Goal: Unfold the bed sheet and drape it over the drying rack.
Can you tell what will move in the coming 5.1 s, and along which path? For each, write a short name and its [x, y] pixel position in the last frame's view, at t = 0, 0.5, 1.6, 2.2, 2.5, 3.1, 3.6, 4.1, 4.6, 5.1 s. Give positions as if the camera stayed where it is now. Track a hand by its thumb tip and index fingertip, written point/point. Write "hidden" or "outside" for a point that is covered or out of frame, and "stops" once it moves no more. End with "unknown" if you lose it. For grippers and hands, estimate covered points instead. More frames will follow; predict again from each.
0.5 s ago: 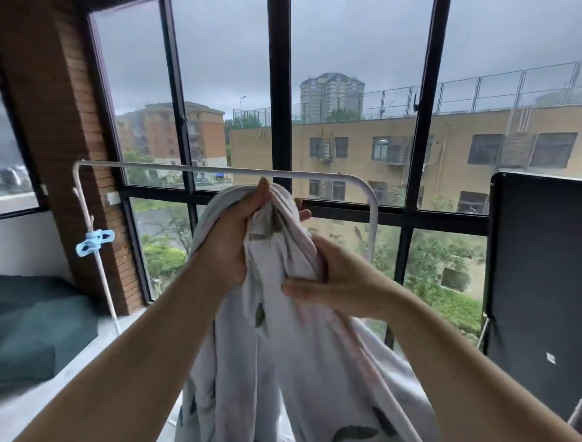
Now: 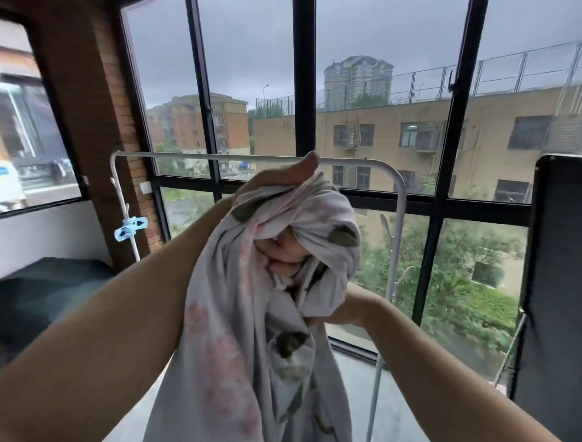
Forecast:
white floral bed sheet: [295, 297] [279, 297] [356, 225] [326, 180] [290, 183] [289, 231] [296, 243] [290, 240] [271, 221] [267, 209]

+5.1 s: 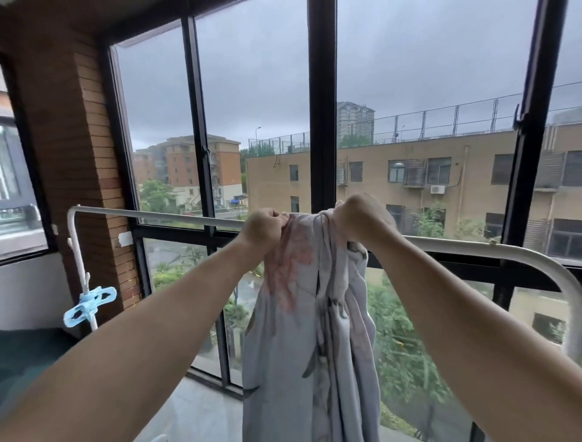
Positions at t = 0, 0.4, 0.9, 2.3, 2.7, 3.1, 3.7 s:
white floral bed sheet: [311, 324] [282, 296] [217, 287] [223, 293] [246, 301] [292, 319] [304, 316]
left hand: [283, 212]/[285, 226] [238, 190]/[245, 201] [173, 190]/[177, 198] [217, 205]/[225, 207] [280, 212]/[279, 226] [351, 220]/[355, 227] [386, 224]/[395, 232]
right hand: [346, 210]/[346, 225] [305, 167]/[300, 183] [273, 152]/[287, 172] [351, 205]/[357, 209] [372, 211]/[373, 220] [447, 204]/[462, 222] [389, 223]/[429, 249]

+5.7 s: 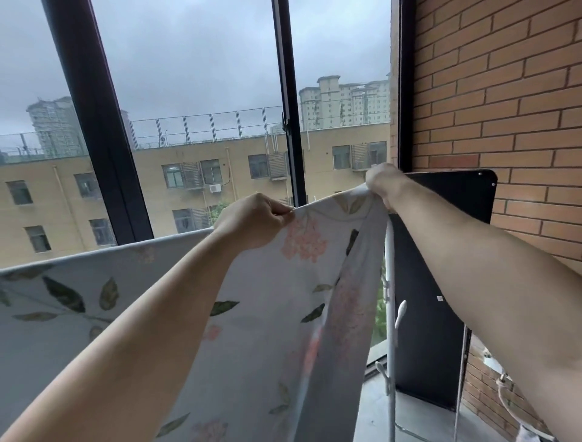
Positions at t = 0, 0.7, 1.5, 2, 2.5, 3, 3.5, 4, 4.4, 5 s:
white floral bed sheet: [236, 328] [248, 343] [137, 397] outside outside [50, 429] [100, 412] outside outside [23, 431]
left hand: [295, 208]/[297, 207] [293, 226]/[286, 215] [102, 294]/[67, 253] outside outside outside outside outside outside outside
right hand: [375, 180]/[374, 175] [389, 228]/[387, 217] [113, 210]/[117, 211] outside outside [42, 259]/[37, 279] [136, 241]/[126, 259] outside outside outside

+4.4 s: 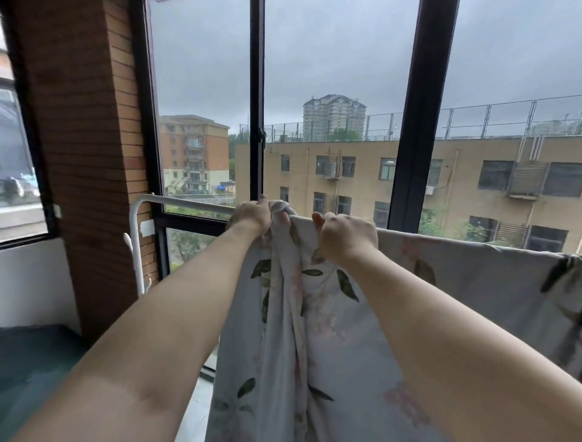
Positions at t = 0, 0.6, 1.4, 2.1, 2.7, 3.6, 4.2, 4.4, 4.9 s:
white floral bed sheet: [355, 337] [405, 350] [390, 348] [372, 342] [422, 354] [363, 332] [396, 341] [414, 346] [415, 348]
left hand: [262, 189]/[260, 212] [265, 196]/[263, 210] [260, 196]/[256, 212] [265, 196]/[261, 213] [266, 198]/[259, 214] [274, 198]/[267, 213] [274, 200]/[267, 213] [271, 200]/[261, 212] [277, 197]/[267, 207]
right hand: [316, 212]/[327, 226] [390, 215]/[390, 238] [369, 212]/[374, 235] [341, 218]/[335, 227] [421, 222]/[427, 246] [311, 211]/[322, 228] [357, 218]/[363, 242] [379, 218]/[384, 239] [382, 215]/[394, 237]

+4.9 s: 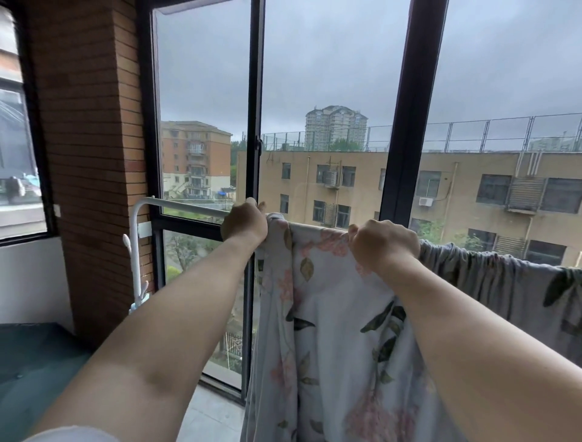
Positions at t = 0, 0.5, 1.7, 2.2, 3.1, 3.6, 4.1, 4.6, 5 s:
white floral bed sheet: [382, 342] [369, 338] [304, 311] [298, 314] [283, 304] [250, 299] [223, 280] [188, 269] [162, 277]
left hand: [262, 199]/[253, 209] [261, 206]/[255, 213] [234, 196]/[230, 203] [202, 198]/[192, 200] [154, 202]/[150, 205] [172, 198]/[170, 211] [155, 191]/[158, 190] [127, 189]/[129, 184] [122, 196]/[125, 197]
right hand: [355, 218]/[367, 239] [352, 218]/[360, 240] [290, 214]/[289, 223] [291, 211]/[292, 223] [288, 209]/[294, 228] [242, 205]/[249, 210] [205, 197]/[208, 201] [167, 193]/[172, 200] [154, 192]/[157, 192]

